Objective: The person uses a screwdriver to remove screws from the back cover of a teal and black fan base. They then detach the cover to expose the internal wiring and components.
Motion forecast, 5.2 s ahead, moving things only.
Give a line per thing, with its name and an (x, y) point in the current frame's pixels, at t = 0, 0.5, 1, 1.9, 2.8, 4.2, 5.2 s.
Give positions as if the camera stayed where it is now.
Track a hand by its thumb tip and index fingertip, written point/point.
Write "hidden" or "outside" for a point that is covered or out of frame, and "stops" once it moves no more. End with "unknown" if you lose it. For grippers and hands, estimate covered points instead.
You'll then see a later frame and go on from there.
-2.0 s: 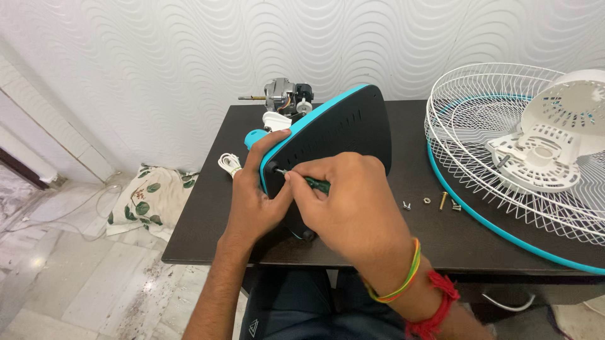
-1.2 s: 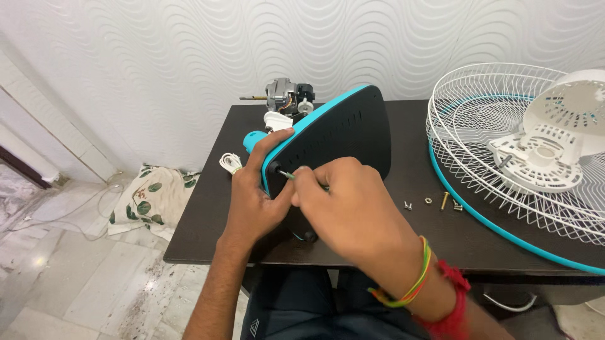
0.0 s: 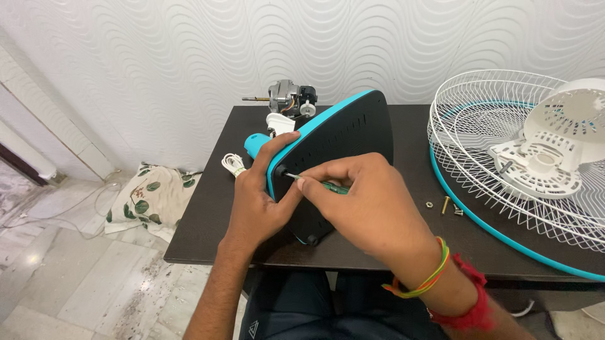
green-handled screwdriver: (326, 186) (299, 178) (288, 176) (326, 189) (324, 192) (297, 181) (297, 178)
right hand: (298, 174)/(296, 171) (307, 180)/(305, 195) (303, 206)/(295, 172) (298, 178)/(296, 173) (303, 182)/(311, 204) (313, 196)/(306, 183) (308, 197)/(304, 176)

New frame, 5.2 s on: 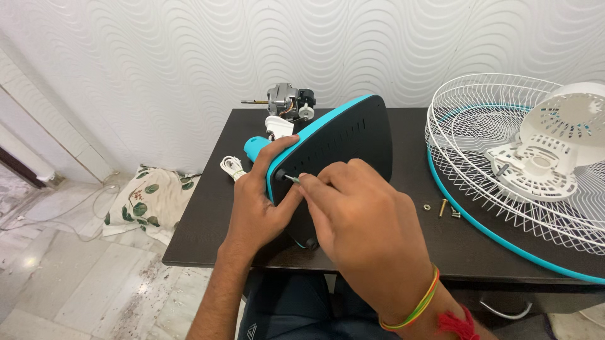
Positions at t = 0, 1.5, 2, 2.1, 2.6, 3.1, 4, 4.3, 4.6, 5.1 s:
green-handled screwdriver: (295, 179) (324, 196) (292, 180) (291, 181) (300, 186) (294, 183) (327, 202) (293, 183) (297, 186) (299, 185)
left hand: (308, 184)/(294, 141) (307, 188)/(295, 141) (278, 183)/(293, 141) (278, 181)/(293, 141) (279, 178)/(294, 141) (277, 177)/(292, 142) (274, 178)/(291, 142) (272, 174)/(291, 141) (276, 177)/(291, 142) (294, 193)/(293, 166)
right hand: (306, 199)/(303, 178) (308, 199)/(305, 192) (313, 200)/(302, 178) (311, 200)/(299, 177) (304, 197)/(309, 188) (310, 204)/(303, 183) (306, 198)/(303, 183) (308, 201)/(302, 187) (309, 204)/(302, 193) (311, 203)/(304, 192)

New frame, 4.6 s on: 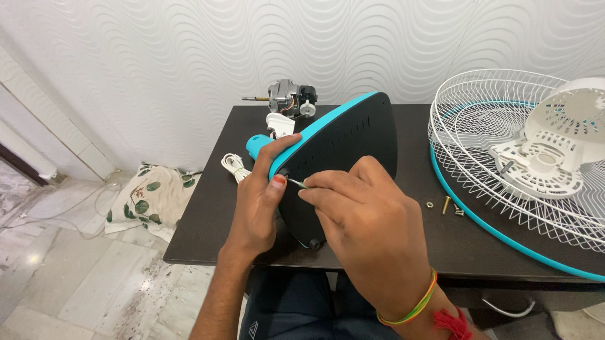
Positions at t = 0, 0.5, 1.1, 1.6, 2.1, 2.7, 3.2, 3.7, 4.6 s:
green-handled screwdriver: (299, 184) (301, 184) (324, 198) (331, 198) (342, 201) (332, 195) (328, 196) (303, 184) hidden
left hand: (278, 175)/(293, 140) (296, 191)/(295, 164) (290, 183)/(287, 163) (293, 184)/(290, 163) (290, 183)/(287, 162) (290, 184)/(285, 161) (290, 182)/(285, 162) (289, 184)/(284, 163) (292, 179)/(287, 158)
right hand: (312, 203)/(304, 192) (314, 202)/(306, 191) (313, 203)/(309, 186) (320, 201)/(321, 194) (329, 207)/(332, 183) (319, 195)/(320, 181) (319, 200)/(321, 181) (313, 205)/(311, 186) (306, 303)/(320, 284)

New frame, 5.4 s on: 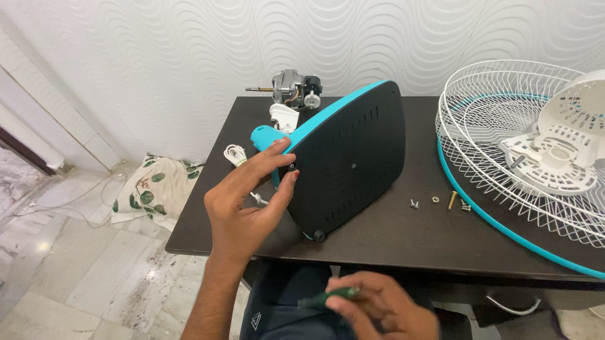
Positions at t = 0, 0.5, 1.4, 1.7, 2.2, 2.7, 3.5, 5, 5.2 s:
green-handled screwdriver: (323, 298) (337, 206) (337, 193) stops
right hand: (338, 287)/(346, 269) (358, 231)/(376, 211) (357, 213)/(375, 200) (366, 215)/(375, 195) (366, 225)/(381, 209) (363, 220)/(380, 206) (366, 214)/(384, 199) (369, 223)/(380, 201) (359, 224)/(373, 208)

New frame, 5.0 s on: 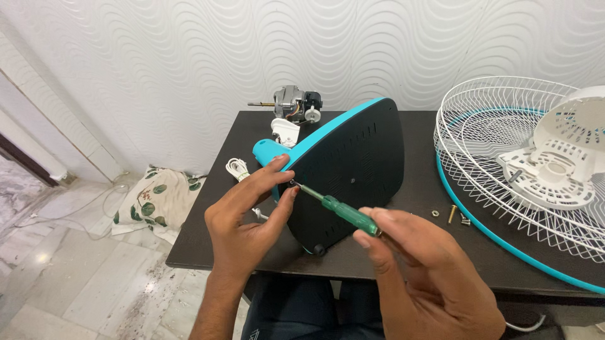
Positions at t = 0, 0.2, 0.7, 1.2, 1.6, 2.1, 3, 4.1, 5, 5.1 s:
green-handled screwdriver: (337, 208) (336, 206) (337, 207) (336, 206) (336, 210) (336, 211) (355, 217) (340, 199) (376, 244) (384, 252)
round black rubber foot: (290, 183) (290, 183) (290, 183) (290, 183) (290, 183) (290, 183) (290, 183) (295, 182) (328, 187) (334, 191)
right hand: (369, 236)/(379, 215) (359, 238)/(373, 222) (366, 234)/(377, 215) (367, 235)/(378, 219) (364, 234)/(379, 218) (360, 237)/(374, 224) (390, 230)/(403, 212) (288, 192)/(297, 180) (339, 192)/(327, 189) (344, 195)/(330, 194)

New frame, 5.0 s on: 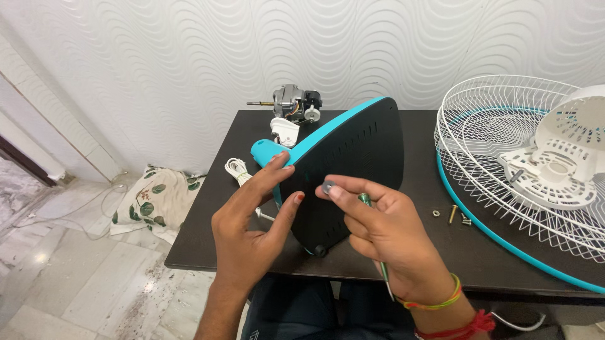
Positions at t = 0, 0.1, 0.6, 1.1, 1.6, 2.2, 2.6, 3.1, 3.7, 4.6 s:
green-handled screwdriver: (376, 246) (384, 254) (432, 268) (466, 247) (473, 242) (499, 250) (490, 251) (488, 253) (510, 259) hidden
round black rubber foot: (328, 188) (334, 192) (383, 212) (424, 233) (429, 235) (422, 235) (422, 235) (426, 233) (436, 233) (437, 238)
small silver screw: hidden hidden hidden hidden hidden hidden hidden hidden (457, 226) (444, 240)
left hand: (299, 197)/(288, 168) (302, 196)/(290, 166) (306, 195)/(294, 164) (301, 190)/(292, 162) (301, 186)/(290, 163) (304, 185)/(289, 157) (366, 239)/(364, 231) (433, 239)/(429, 230) (431, 228)/(442, 234) (434, 241)/(442, 232)
right hand: (339, 193)/(327, 190) (344, 197)/(330, 195) (390, 214)/(380, 217) (428, 234)/(426, 235) (440, 236)/(441, 240) (468, 237)/(471, 235) (457, 245)/(465, 242) (462, 236)/(462, 233) (472, 237)/(469, 221) (456, 249)/(454, 234)

